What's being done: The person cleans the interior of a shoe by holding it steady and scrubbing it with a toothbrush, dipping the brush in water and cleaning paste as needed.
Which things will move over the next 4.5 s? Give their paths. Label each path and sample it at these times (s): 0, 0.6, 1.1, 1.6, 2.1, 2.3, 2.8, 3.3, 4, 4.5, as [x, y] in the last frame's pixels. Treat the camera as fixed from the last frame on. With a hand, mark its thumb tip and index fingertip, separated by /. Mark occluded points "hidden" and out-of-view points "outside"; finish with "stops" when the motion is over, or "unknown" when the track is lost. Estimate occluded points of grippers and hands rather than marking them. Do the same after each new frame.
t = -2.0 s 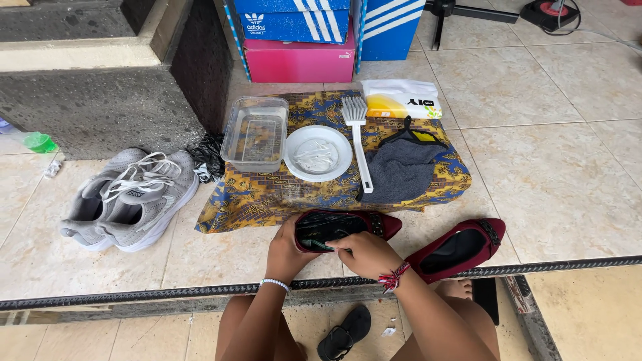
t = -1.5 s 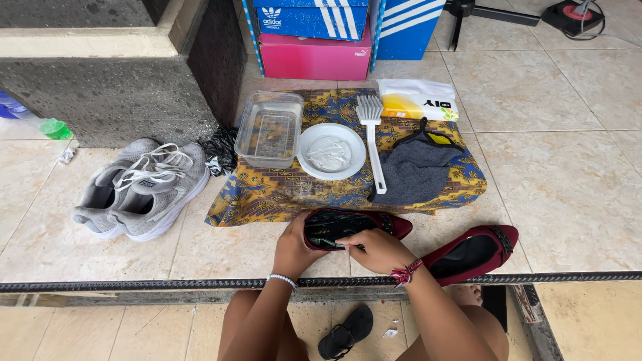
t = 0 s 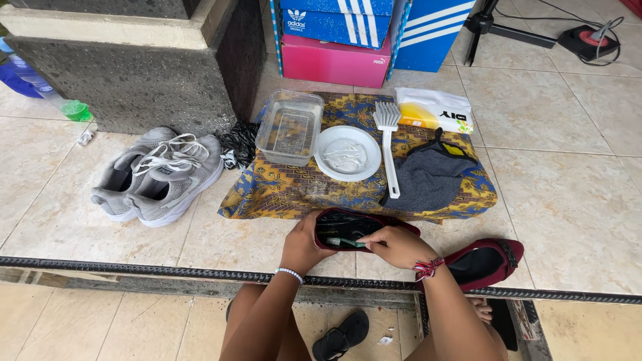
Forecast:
green toothbrush: [353, 244] [352, 245] [340, 250] [340, 247] [340, 248] [366, 243] [367, 233] [369, 234] [341, 241] [343, 246]
right hand: [366, 244]/[357, 241] [373, 252]/[357, 244] [345, 257]/[336, 251] [343, 252]/[334, 248] [344, 255]/[334, 248] [381, 247]/[373, 243] [378, 239]/[372, 235] [379, 238]/[373, 232] [352, 250]/[342, 245] [347, 252]/[335, 245]

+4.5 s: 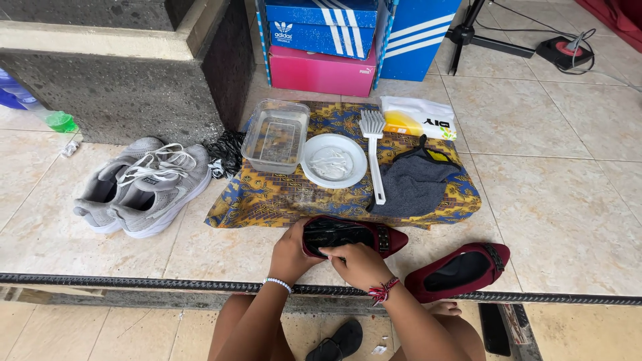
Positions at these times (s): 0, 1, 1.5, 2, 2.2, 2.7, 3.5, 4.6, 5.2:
green toothbrush: [329, 253] [331, 252] [338, 255] [330, 256] [332, 235] [330, 252] [345, 251] [326, 251] [331, 254]
right hand: [333, 259]/[322, 252] [338, 258]/[327, 252] [348, 261]/[339, 254] [336, 262]/[322, 255] [346, 247]/[333, 239] [335, 257]/[332, 255] [352, 252]/[358, 250] [328, 252]/[334, 251] [339, 259]/[345, 256]

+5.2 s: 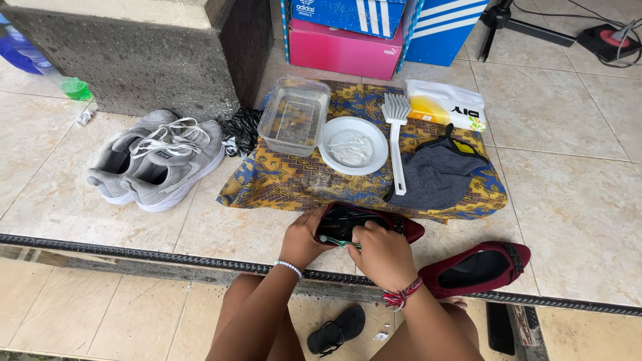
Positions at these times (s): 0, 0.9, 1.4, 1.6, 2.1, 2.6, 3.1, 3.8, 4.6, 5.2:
green toothbrush: [345, 243] [352, 231] [344, 221] [363, 216] [356, 217] [357, 222] [363, 223] [356, 228] [346, 231] [359, 234]
right hand: [353, 248]/[359, 245] [362, 240]/[366, 236] [356, 227]/[353, 222] [378, 224]/[378, 219] [370, 225]/[371, 219] [369, 229]/[370, 221] [377, 231]/[375, 223] [369, 234]/[366, 228] [349, 236]/[348, 233] [366, 234]/[367, 233]

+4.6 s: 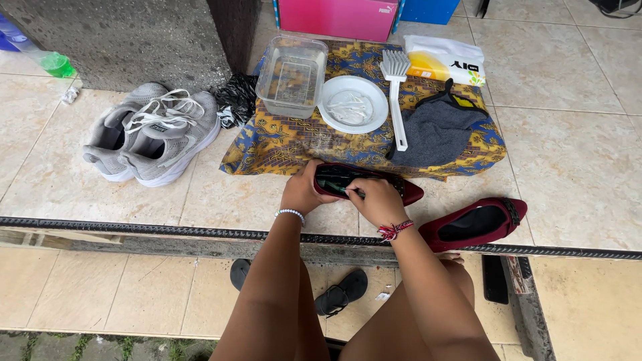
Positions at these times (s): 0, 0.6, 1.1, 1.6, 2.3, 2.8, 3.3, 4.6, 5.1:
green toothbrush: [347, 189] [360, 190] [352, 195] [367, 195] [358, 191] [346, 187] stops
right hand: [349, 193]/[348, 191] [367, 189]/[368, 189] [361, 195]/[361, 199] [378, 196]/[378, 200] [372, 191]/[369, 195] [353, 190]/[347, 187] [352, 197]/[344, 192] [351, 194]/[343, 191] [353, 190]/[341, 184]

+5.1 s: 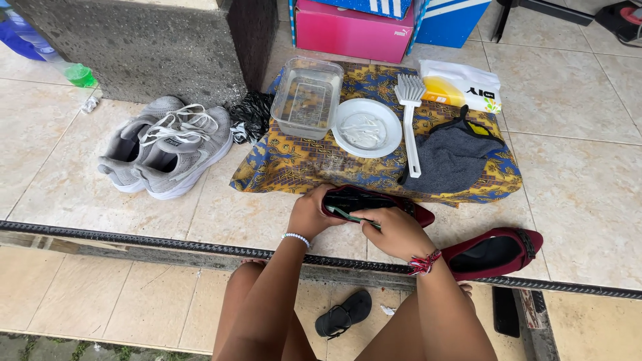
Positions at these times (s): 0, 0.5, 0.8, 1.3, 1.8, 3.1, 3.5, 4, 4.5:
maroon pointed flat shoe: [376, 205] [368, 207] [367, 207] [372, 208] [376, 205] [374, 212] [374, 211] [377, 214] [376, 219]
green toothbrush: [355, 219] [354, 148] [321, 110] [345, 141] [357, 217] [362, 205] [365, 204] [357, 215] [365, 221]
left hand: [349, 221]/[338, 190] [349, 219]/[333, 190] [350, 219]/[333, 189] [349, 220]/[333, 189] [349, 219]/[334, 187] [353, 225]/[337, 194] [353, 223]/[337, 193] [330, 204]/[338, 191] [328, 204]/[337, 194]
right hand: [366, 221]/[353, 213] [369, 161]/[357, 147] [332, 120]/[339, 130] [371, 151]/[355, 142] [370, 229]/[358, 218] [375, 206]/[368, 208] [372, 210]/[372, 207] [360, 218]/[362, 216] [372, 226]/[373, 223]

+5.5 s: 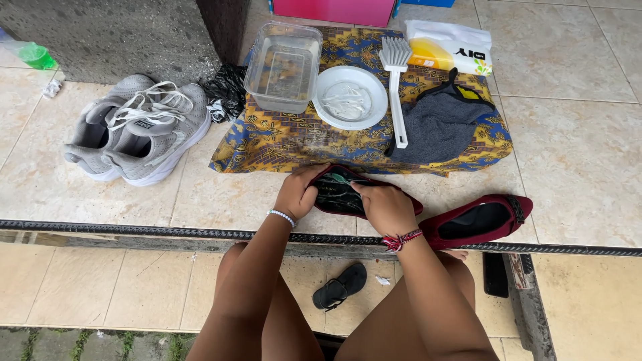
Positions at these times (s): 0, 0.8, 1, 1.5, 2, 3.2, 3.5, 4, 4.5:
green toothbrush: [349, 183] [341, 184] [338, 184] [341, 180] hidden [325, 203] [342, 185] [341, 205] [333, 189]
left hand: [313, 186]/[330, 163] [312, 175]/[328, 166] [311, 176]/[327, 165] [310, 178]/[328, 164] [306, 175]/[324, 163] [313, 175]/[324, 164] [313, 175]/[323, 163] [309, 171]/[327, 163] [307, 169]/[324, 167]
right hand: [367, 194]/[353, 186] [340, 213]/[328, 202] [352, 199]/[339, 187] [358, 191]/[343, 182] [340, 215]/[328, 201] [323, 207]/[317, 197] [350, 193]/[340, 187] [336, 212]/[330, 199] [338, 197]/[334, 189]

